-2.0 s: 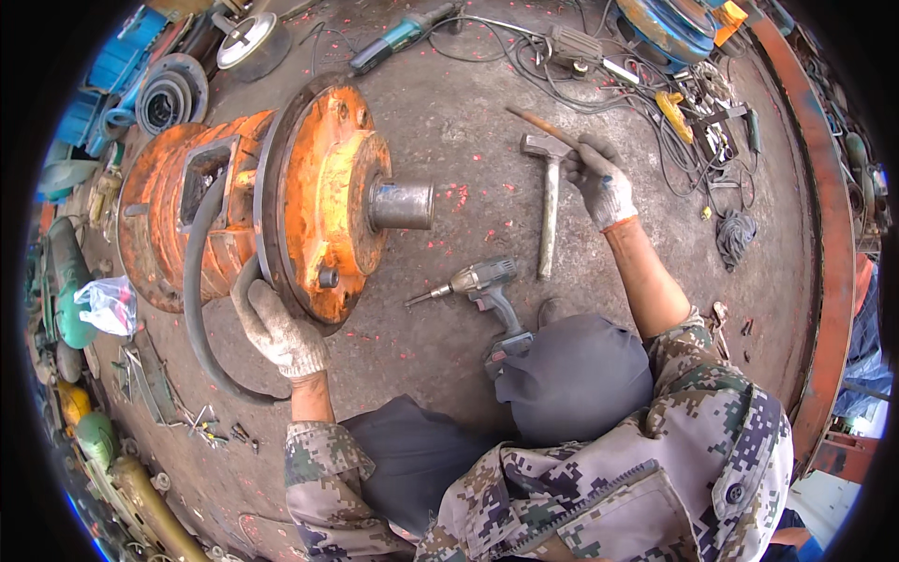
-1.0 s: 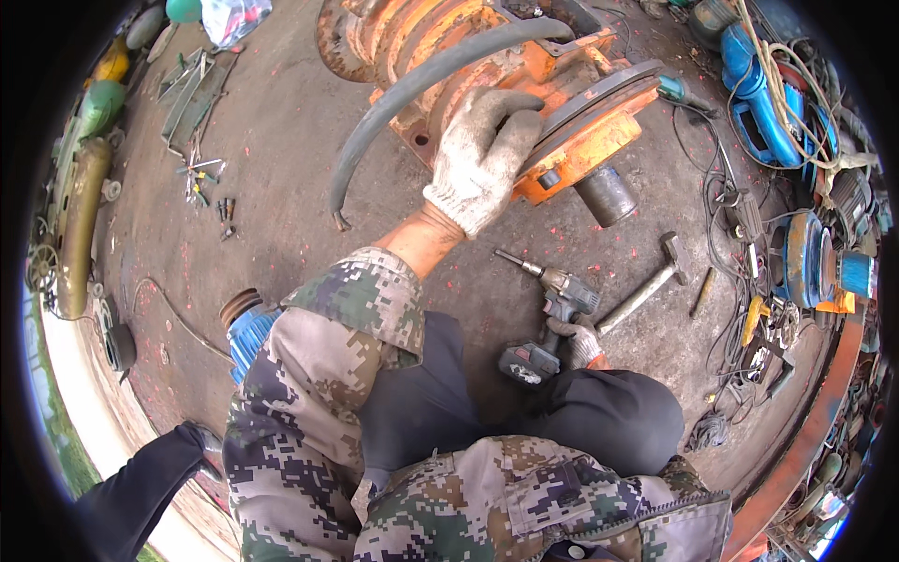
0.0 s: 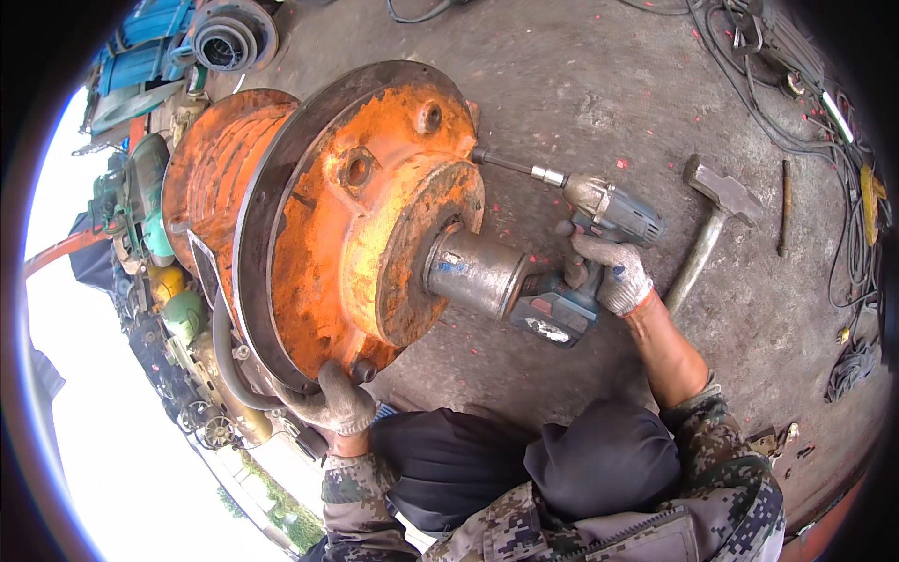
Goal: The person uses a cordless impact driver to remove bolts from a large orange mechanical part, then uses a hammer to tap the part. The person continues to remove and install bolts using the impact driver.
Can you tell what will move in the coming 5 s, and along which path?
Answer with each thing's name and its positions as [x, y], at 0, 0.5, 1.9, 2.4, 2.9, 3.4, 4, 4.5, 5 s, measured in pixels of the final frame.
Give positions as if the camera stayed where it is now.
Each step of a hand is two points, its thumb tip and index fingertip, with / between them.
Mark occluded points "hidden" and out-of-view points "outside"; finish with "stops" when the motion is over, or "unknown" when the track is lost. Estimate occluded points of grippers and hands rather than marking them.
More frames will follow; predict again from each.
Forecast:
cordless impact driver: [601, 236] [598, 226] [632, 248] [549, 405] [464, 451] [418, 482] [469, 453] [455, 462] [493, 440]
chrome socket: [548, 176] [541, 172] [590, 175] [517, 332] [510, 335] [496, 354] [547, 309] [541, 309] [518, 295]
dark hex bit: [508, 163] [504, 160] [544, 156] [462, 325] [445, 331] [419, 361] [465, 313] [461, 314] [454, 296]
left hand: [323, 363]/[277, 350] [334, 368]/[268, 363] [332, 360]/[277, 343] [302, 367]/[305, 320] [289, 360]/[309, 318] [291, 365]/[307, 324] [285, 364]/[307, 320] [297, 356]/[312, 325] [328, 365]/[306, 336]
right hand: [579, 244]/[574, 229] [574, 248]/[571, 233] [620, 249]/[603, 233] [556, 381]/[549, 344] [547, 359]/[549, 347] [539, 400]/[535, 372] [558, 364]/[569, 353] [550, 369]/[549, 361] [563, 364]/[564, 326]

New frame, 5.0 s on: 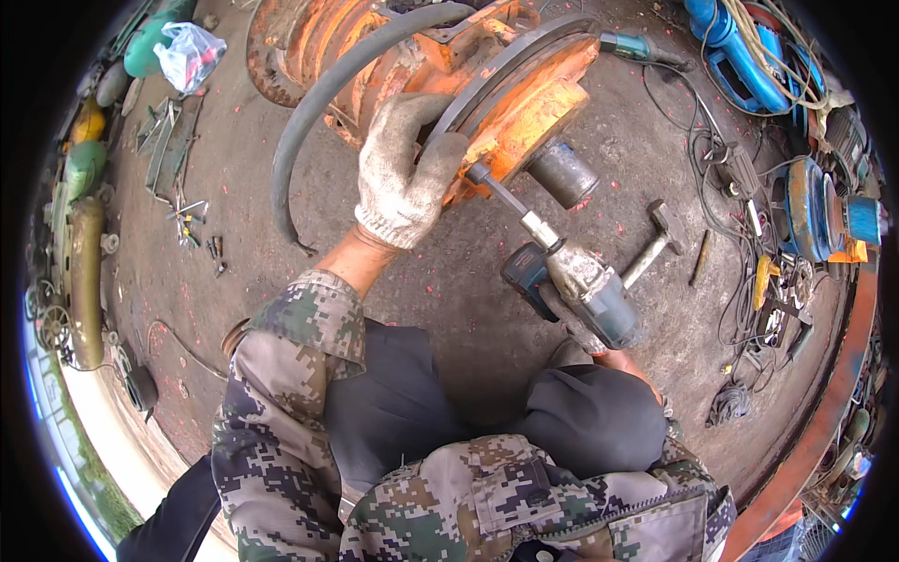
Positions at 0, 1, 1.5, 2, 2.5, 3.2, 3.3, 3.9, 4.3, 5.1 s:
cordless impact driver: [579, 291] [690, 319] [676, 357] [694, 346] stops
sledgehammer with metal handle: [650, 251] [650, 251] [650, 251] [666, 264] [696, 237] [642, 149] [642, 134] [667, 160] [664, 131] [541, 306]
chrome socket: [539, 229] [589, 291] [621, 322] [645, 357] stops
dark hex bit: [506, 197] hidden hidden [633, 359] stops
left hand: [466, 138]/[457, 104] [596, 306]/[609, 281] [632, 335]/[641, 320] outside/[592, 13] [578, 34]/[556, 42] [581, 36]/[565, 53] [583, 37]/[565, 54] [576, 40]/[557, 56] [576, 37]/[557, 54] [564, 25]/[534, 35]
right hand: [569, 291]/[573, 263] [673, 318]/[665, 308] [671, 338]/[679, 339] [657, 257]/[654, 254] [663, 237]/[658, 250] [612, 139]/[597, 147] [614, 126]/[602, 131] [643, 152]/[630, 160] [634, 117]/[624, 125] [533, 268]/[523, 280]

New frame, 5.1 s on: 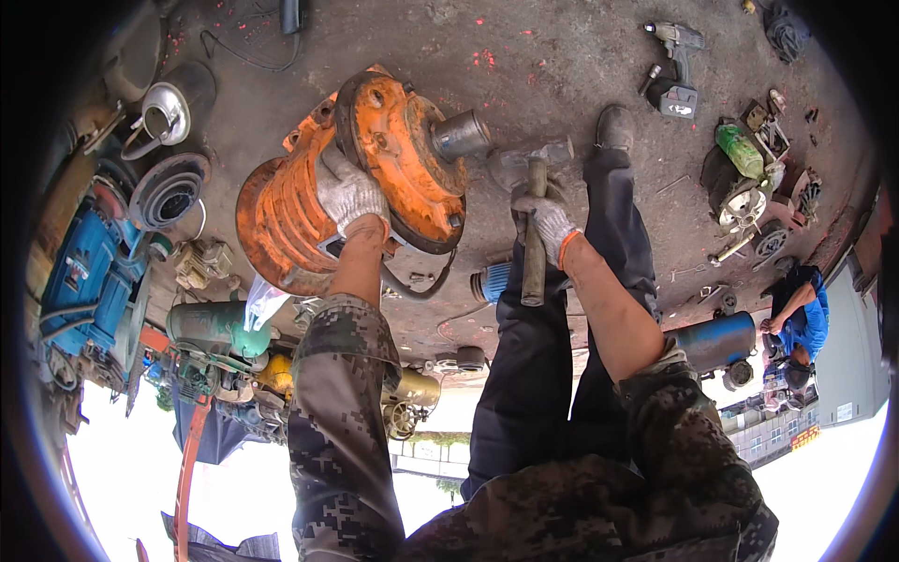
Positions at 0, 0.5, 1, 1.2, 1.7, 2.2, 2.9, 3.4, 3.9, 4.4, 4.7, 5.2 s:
sledgehammer with metal handle: [535, 211] [499, 236] [495, 237] [490, 235] [497, 190] [499, 178] [536, 180] [455, 188] [456, 178] [515, 166] [504, 167] [472, 150]
left hand: [327, 151]/[329, 148] [310, 150]/[326, 142] [306, 154]/[319, 145] [311, 153]/[324, 141] [314, 158]/[318, 155] [306, 162]/[304, 164] [326, 156]/[326, 152] [326, 153]/[337, 146] [326, 154]/[335, 150] [321, 157]/[329, 151] [330, 169]/[314, 164] [309, 171]/[306, 175]
right hand: [513, 204]/[518, 202] [487, 235]/[493, 227] [485, 242]/[489, 232] [482, 241]/[489, 232] [480, 195]/[482, 196] [483, 185]/[488, 179] [519, 195]/[517, 173] [445, 219]/[450, 214] [444, 210]/[451, 203] [493, 186]/[496, 167] [487, 175]/[486, 171] [461, 163]/[459, 155]

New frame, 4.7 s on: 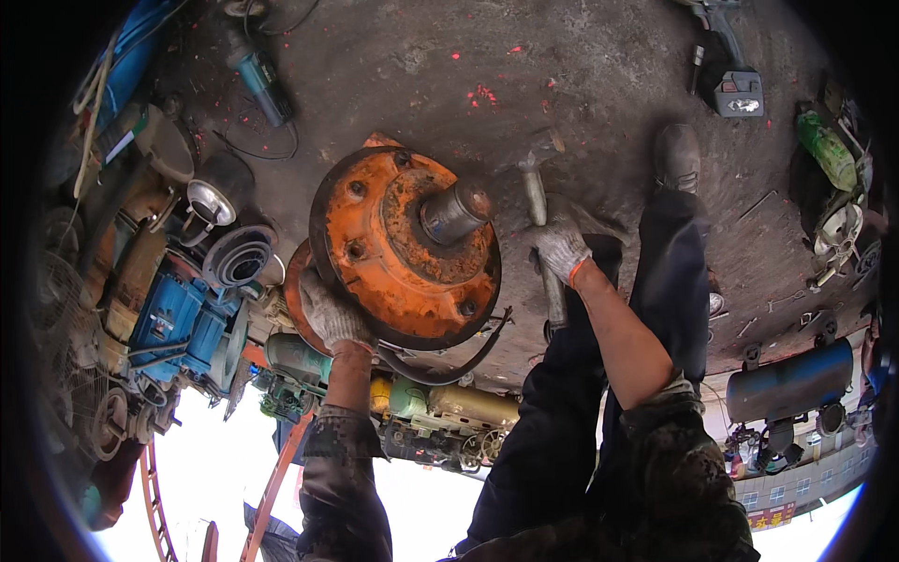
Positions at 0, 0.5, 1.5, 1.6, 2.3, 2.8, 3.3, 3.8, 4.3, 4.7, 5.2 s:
sledgehammer with metal handle: [541, 222] [507, 202] [578, 302] [555, 330] [489, 336] [426, 212] [420, 218] [419, 203] [497, 209] [558, 305] [512, 286]
left hand: [334, 269]/[323, 261] [311, 277]/[319, 272] [334, 267]/[340, 247] [323, 258]/[340, 242] [330, 254]/[347, 238] [345, 252]/[357, 238] [347, 257]/[358, 242] [345, 256]/[357, 241] [347, 255]/[350, 241] [310, 257]/[328, 236] [306, 256]/[326, 244]
right hand: [518, 236]/[521, 229] [493, 223]/[493, 210] [558, 329]/[563, 298] [540, 365]/[544, 333] [480, 366]/[486, 340] [394, 211]/[407, 215] [390, 219]/[401, 216] [387, 212]/[400, 210] [467, 225]/[479, 212] [536, 310]/[544, 297] [505, 298]/[510, 287]

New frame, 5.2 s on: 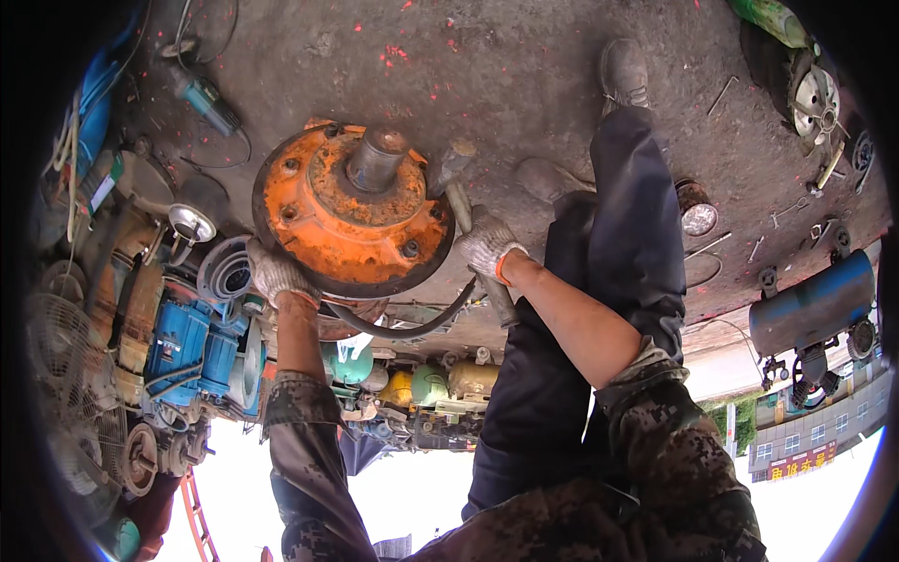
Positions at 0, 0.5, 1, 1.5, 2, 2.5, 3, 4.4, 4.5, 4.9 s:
sledgehammer with metal handle: [469, 228] [477, 221] [501, 179] [391, 0] stops
chrome socket: outside outside outside outside outside outside hidden [531, 114] [532, 106] [533, 65]
dark hex bit: outside outside outside outside outside outside outside hidden hidden [501, 38]
left hand: [258, 233]/[278, 221] [254, 237]/[277, 219] [265, 233]/[281, 215] [278, 239]/[286, 223] [275, 237]/[263, 223] [500, 99]/[479, 83] [539, 51]/[530, 47] [502, 91]/[506, 88] [510, 77]/[513, 75] [512, 34]/[520, 39]
right hand: [462, 240]/[468, 230] [471, 239]/[478, 224] [491, 201]/[500, 191] [378, 18]/[403, 22] outside outside outside [601, 16]/outside [640, 31]/[633, 12] [702, 29]/[703, 18]

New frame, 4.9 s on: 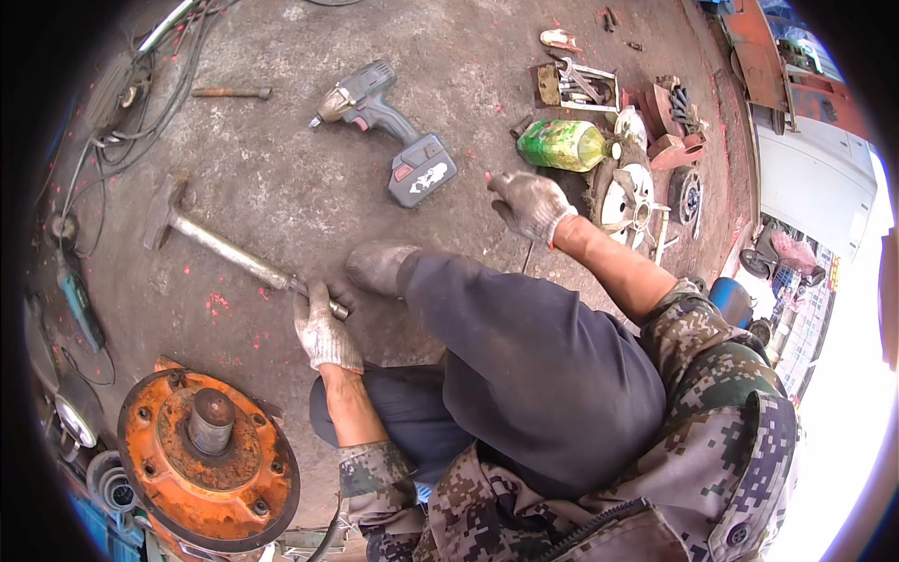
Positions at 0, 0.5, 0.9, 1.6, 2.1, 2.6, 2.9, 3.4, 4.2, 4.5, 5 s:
chrome socket: [336, 309] [335, 312] [333, 309] [341, 289] hidden hidden hidden hidden hidden [350, 267] [333, 347]
dark hex bit: [301, 289] [300, 296] [302, 289] [307, 276] [387, 197] [380, 219] [402, 211] [410, 205] [377, 253] [362, 276] hidden
left hand: [314, 279]/[323, 282] [308, 286]/[320, 284] [309, 290]/[315, 283] [325, 269]/[321, 262] [303, 249]/[297, 229] unknown
right hand: [500, 205]/[500, 192] [536, 154]/[537, 130] [467, 174]/[475, 162] [413, 186]/[419, 156] [394, 220]/[392, 202] [396, 233]/[405, 215] [413, 224]/[407, 201] [421, 217]/[420, 206] [374, 276]/[357, 257] [379, 266]/[361, 253] [382, 162]/[367, 125]

